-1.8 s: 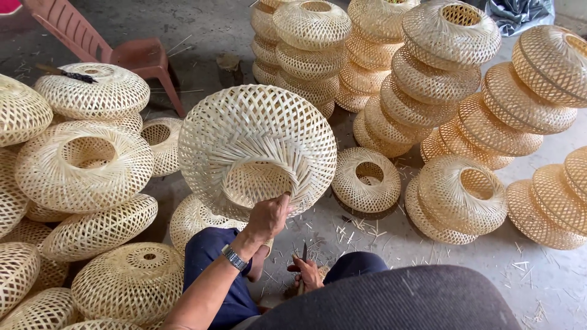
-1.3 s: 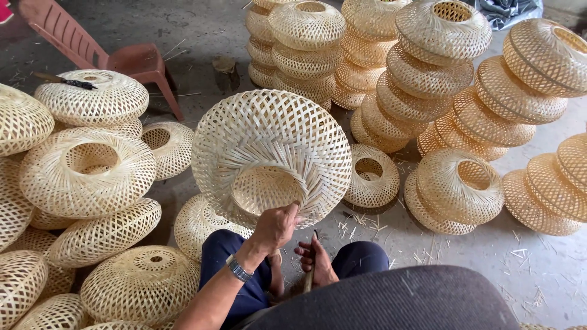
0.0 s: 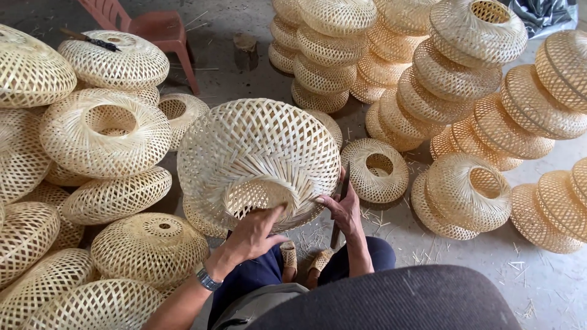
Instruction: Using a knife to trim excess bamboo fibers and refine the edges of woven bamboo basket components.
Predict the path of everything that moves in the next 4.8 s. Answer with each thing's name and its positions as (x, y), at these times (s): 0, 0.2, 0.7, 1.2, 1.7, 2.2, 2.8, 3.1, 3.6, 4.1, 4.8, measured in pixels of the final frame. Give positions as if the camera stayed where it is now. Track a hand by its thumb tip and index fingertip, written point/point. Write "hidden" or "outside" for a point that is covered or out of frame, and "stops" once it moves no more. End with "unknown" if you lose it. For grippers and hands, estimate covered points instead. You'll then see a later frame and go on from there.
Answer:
large round woven bamboo basket: (259, 165) (260, 168) (252, 172) (223, 162) (231, 164) (239, 169) (228, 164) (232, 166) (236, 168) (229, 162) (263, 138)
knife with long wooden handle: (340, 206) (340, 211) (361, 215) (341, 215) (347, 210) (345, 214) (355, 203) (353, 202) (349, 205) (373, 210) (304, 255)
left hand: (278, 226)/(282, 211) (288, 206)/(283, 186) (269, 174)/(270, 179) (269, 182)/(269, 195) (270, 183)/(273, 191) (271, 183)/(276, 189) (270, 184)/(274, 186) (273, 186)/(277, 189) (270, 185)/(276, 183) (269, 185)/(269, 190) (290, 193)/(290, 197)
right hand: (317, 198)/(337, 165) (318, 204)/(336, 171) (354, 196)/(352, 180) (305, 201)/(314, 164) (302, 199)/(295, 167) (310, 204)/(292, 182) (307, 202)/(299, 167) (301, 198)/(293, 162) (306, 198)/(292, 177) (353, 176)/(361, 154) (293, 213)/(268, 225)

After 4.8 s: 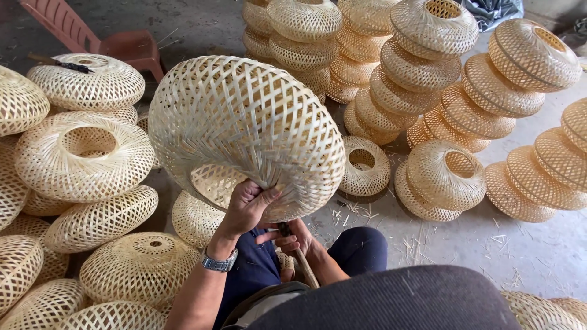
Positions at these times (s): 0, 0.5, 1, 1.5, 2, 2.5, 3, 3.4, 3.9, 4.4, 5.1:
large round woven bamboo basket: (246, 138) (253, 178) (254, 185) (259, 186) (254, 172) (234, 145) (216, 136) (198, 131) (206, 135) stops
knife with long wooden handle: (297, 252) (320, 233) (343, 213) (339, 223) (332, 237) (328, 240) (323, 215) (319, 199) (329, 195) (329, 194) (335, 189)
left hand: (276, 189)/(278, 194) (218, 232)/(225, 211) (164, 202)/(185, 193) (275, 219)/(250, 194) (280, 206)/(246, 181) (261, 192)/(223, 169) (263, 189)/(215, 171) (268, 190)/(214, 175) (267, 195)/(217, 177) (269, 197)/(217, 177) (267, 194)/(215, 172)
right hand: (283, 211)/(259, 226) (342, 168)/(321, 166) (333, 181)/(323, 178) (328, 187)/(321, 183) (336, 192)/(319, 191) (321, 208)/(312, 210) (304, 191)/(309, 169) (293, 184)/(304, 149) (289, 183)/(293, 146) (289, 184)/(278, 156) (291, 182)/(292, 145)

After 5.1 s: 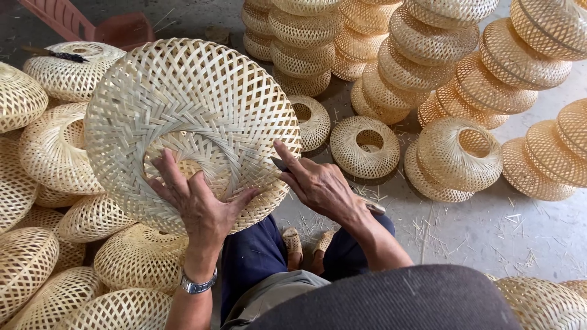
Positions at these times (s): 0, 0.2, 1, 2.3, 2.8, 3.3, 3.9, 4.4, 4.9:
large round woven bamboo basket: (193, 136) (192, 133) (206, 140) (199, 129) (193, 127) (195, 128) (199, 131) (202, 139) (224, 142)
knife with long wooden handle: (327, 185) (330, 184) (313, 217) (318, 201) (314, 199) (310, 206) (304, 208) (322, 195) (322, 217)
left hand: (257, 192)/(202, 171) (260, 193)/(204, 170) (260, 190)/(209, 169) (265, 194)/(210, 175) (265, 194)/(209, 179) (266, 194)/(214, 183) (266, 193)/(213, 182) (255, 194)/(207, 183) (234, 190)/(188, 162)
right hand: (281, 178)/(280, 139) (281, 179)/(276, 141) (274, 214)/(262, 192) (292, 180)/(295, 150) (288, 183)/(301, 145) (284, 184)/(285, 157) (282, 183)/(293, 150) (303, 167)/(308, 146) (308, 176)/(307, 155)

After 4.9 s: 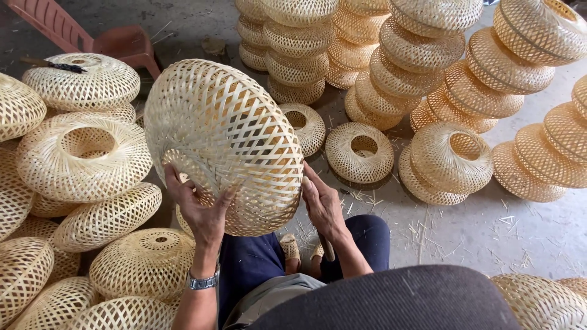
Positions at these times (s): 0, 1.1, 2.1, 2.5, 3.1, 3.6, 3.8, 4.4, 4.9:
large round woven bamboo basket: (223, 147) (219, 135) (205, 130) (191, 131) (184, 139) (191, 152) (192, 150) (196, 149) (199, 153)
knife with long wooden handle: (319, 220) (319, 204) (330, 209) (309, 200) (300, 197) (331, 194) (334, 192) (294, 199) (315, 193)
left hand: (233, 194)/(187, 167) (217, 177)/(201, 160) (243, 184)/(192, 164) (247, 184)/(197, 172) (253, 189)/(203, 181) (251, 192)/(199, 182) (252, 192)/(201, 182) (260, 194)/(212, 184) (261, 198)/(210, 185)
right hand: (305, 180)/(304, 159) (286, 192)/(300, 155) (316, 177)/(316, 158) (283, 180)/(297, 140) (273, 173)/(272, 143) (321, 156)/(327, 136) (315, 165)/(320, 138) (263, 185)/(265, 147) (289, 168)/(287, 144)

